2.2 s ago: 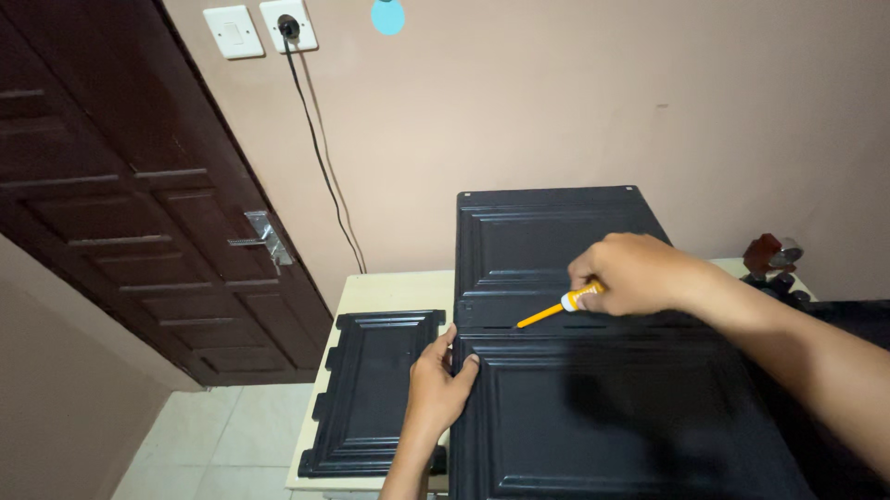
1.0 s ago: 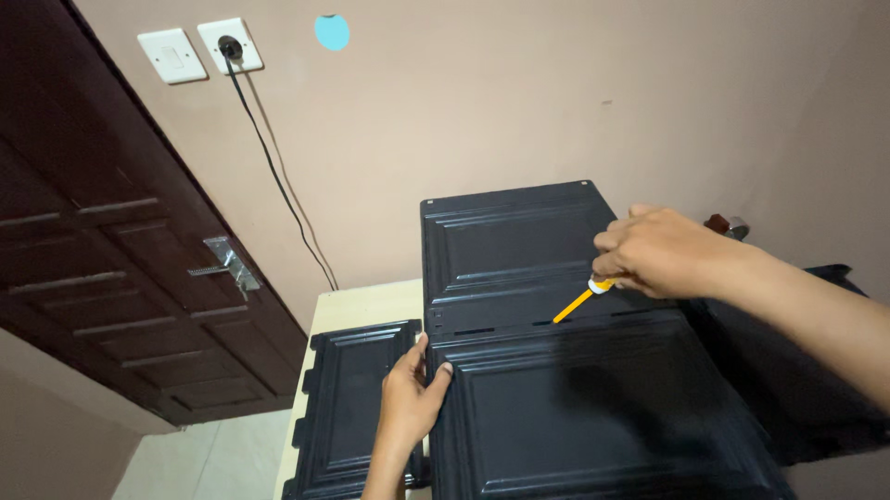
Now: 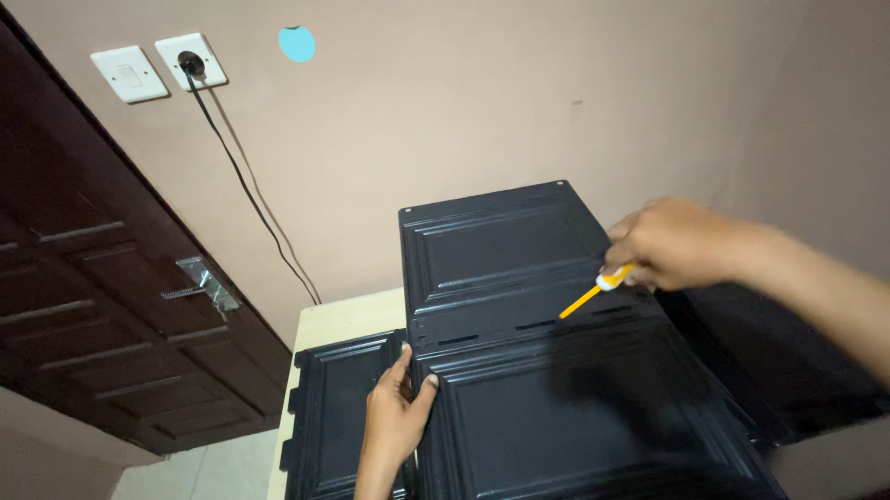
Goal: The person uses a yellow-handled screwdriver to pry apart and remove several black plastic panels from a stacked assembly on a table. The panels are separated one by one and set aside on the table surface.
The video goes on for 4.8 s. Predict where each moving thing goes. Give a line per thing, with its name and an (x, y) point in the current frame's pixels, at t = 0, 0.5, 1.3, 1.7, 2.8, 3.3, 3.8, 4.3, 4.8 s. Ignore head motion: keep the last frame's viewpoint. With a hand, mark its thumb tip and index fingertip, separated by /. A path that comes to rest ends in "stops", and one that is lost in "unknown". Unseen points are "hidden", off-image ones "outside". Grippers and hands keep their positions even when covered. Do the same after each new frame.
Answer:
yellow-handled screwdriver: (606, 281) (666, 266) (655, 286) (674, 278) (693, 285) (607, 299) (584, 330) (519, 331) (489, 353)
black plastic panel with tabs: (577, 417) (567, 411) (542, 418) (530, 417) (523, 425) (539, 428) (554, 427) (552, 432) (547, 439)
left hand: (433, 379)/(404, 349) (431, 377)/(404, 344) (415, 383)/(393, 350) (409, 378)/(391, 345) (408, 380)/(389, 348) (418, 385)/(396, 353) stops
right hand: (624, 289)/(605, 278) (675, 266)/(668, 263) (675, 289)/(663, 285) (696, 279)/(667, 271) (721, 285)/(691, 277) (624, 297)/(605, 290) (605, 327)/(591, 323) (533, 331)/(516, 322) (507, 355)/(498, 347)

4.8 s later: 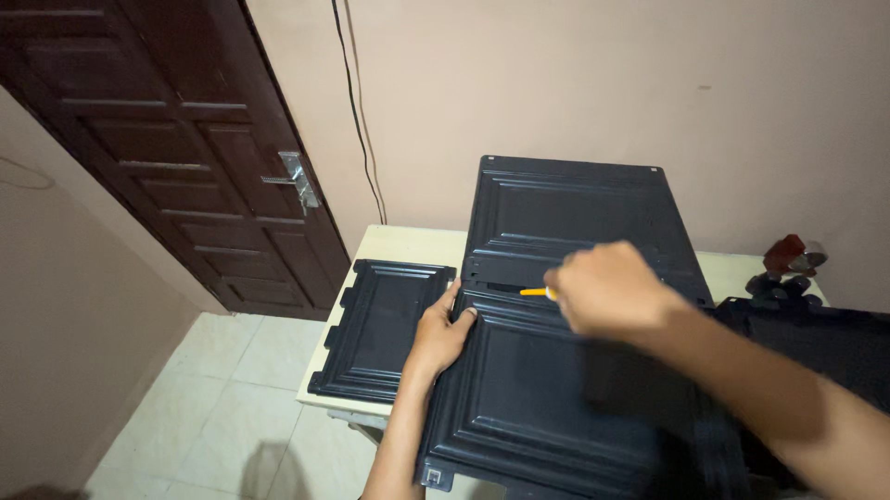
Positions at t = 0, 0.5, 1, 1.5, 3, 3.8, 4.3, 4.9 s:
yellow-handled screwdriver: (549, 292) (555, 256) (727, 330) (714, 386) (659, 431) (675, 428) (744, 399) (739, 283)
black plastic panel with tabs: (577, 389) (576, 391) (505, 418) (345, 437) (392, 318) (398, 315) (394, 326) (394, 326)
black plastic cabinet with white door: (577, 225) (577, 225) (577, 225) (577, 225) (577, 225) (577, 225) (577, 225) (583, 259)
left hand: (473, 309)/(460, 276) (476, 313)/(464, 282) (412, 344)/(393, 309) (237, 392)/(210, 358) (330, 369)/(303, 380) (359, 357)/(319, 368) (447, 265)/(423, 256) (485, 222)/(458, 235)
right hand: (566, 297)/(559, 289) (576, 267)/(575, 243) (749, 346)/(734, 356) (722, 395)/(704, 393) (679, 446)/(663, 447) (695, 450)/(679, 443) (754, 429)/(726, 405) (733, 306)/(733, 300)

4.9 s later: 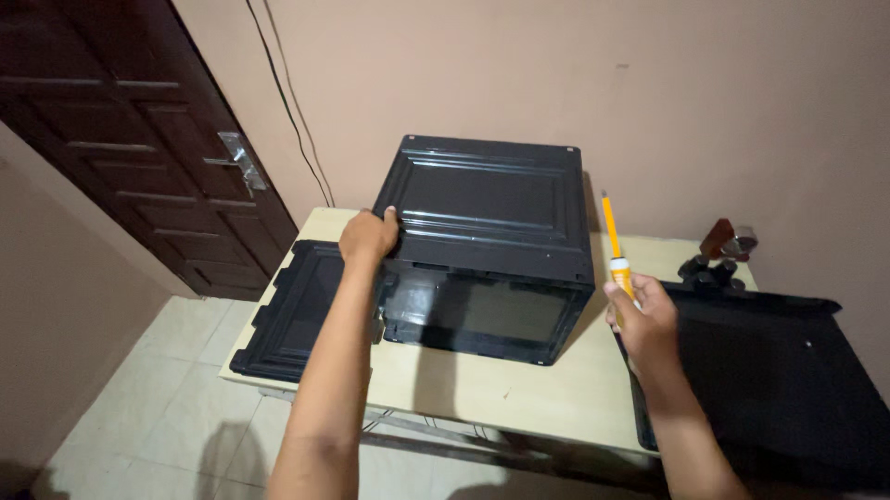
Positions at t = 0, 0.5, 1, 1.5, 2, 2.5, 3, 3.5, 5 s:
yellow-handled screwdriver: (619, 265) (599, 256) (604, 274) (609, 301) (608, 305) (609, 310) (609, 316) (612, 315) (614, 254)
left hand: (391, 207)/(369, 221) (386, 210)/(368, 226) (383, 226)/(370, 241) (372, 245)/(365, 248) (371, 251)/(365, 250) (367, 254)/(360, 240) (367, 258)/(361, 243) (368, 262)/(364, 246) (382, 236)/(389, 227)
right hand: (610, 287)/(616, 282) (585, 270)/(599, 266) (591, 288)/(602, 285) (592, 315)/(602, 312) (592, 318)/(602, 315) (592, 324)/(600, 321) (592, 329)/(602, 324) (596, 330)/(604, 326) (598, 267)/(603, 267)

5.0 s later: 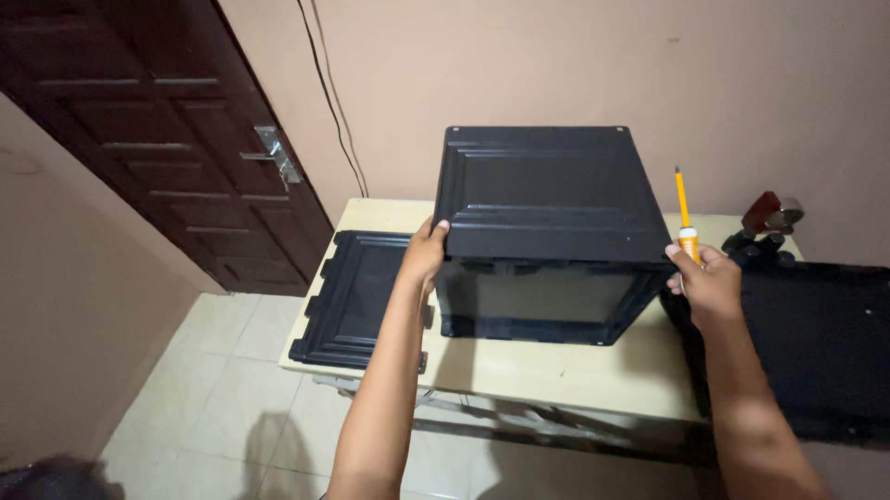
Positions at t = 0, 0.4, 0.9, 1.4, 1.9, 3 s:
yellow-handled screwdriver: (687, 233) (715, 224) (757, 241) (610, 220) (589, 211) (582, 202)
black plastic cabinet with white door: (545, 229) (557, 234) (566, 233) (557, 241) (561, 237) (563, 228)
left hand: (445, 223)/(447, 214) (464, 258)/(447, 243) (478, 283)/(472, 265) (477, 323)/(483, 314) (475, 302)/(482, 300) (477, 300)/(476, 303)
right hand: (671, 247)/(673, 247) (694, 235)/(697, 239) (715, 246)/(732, 249) (595, 241)/(612, 241) (575, 228)/(590, 231) (568, 216)/(584, 215)

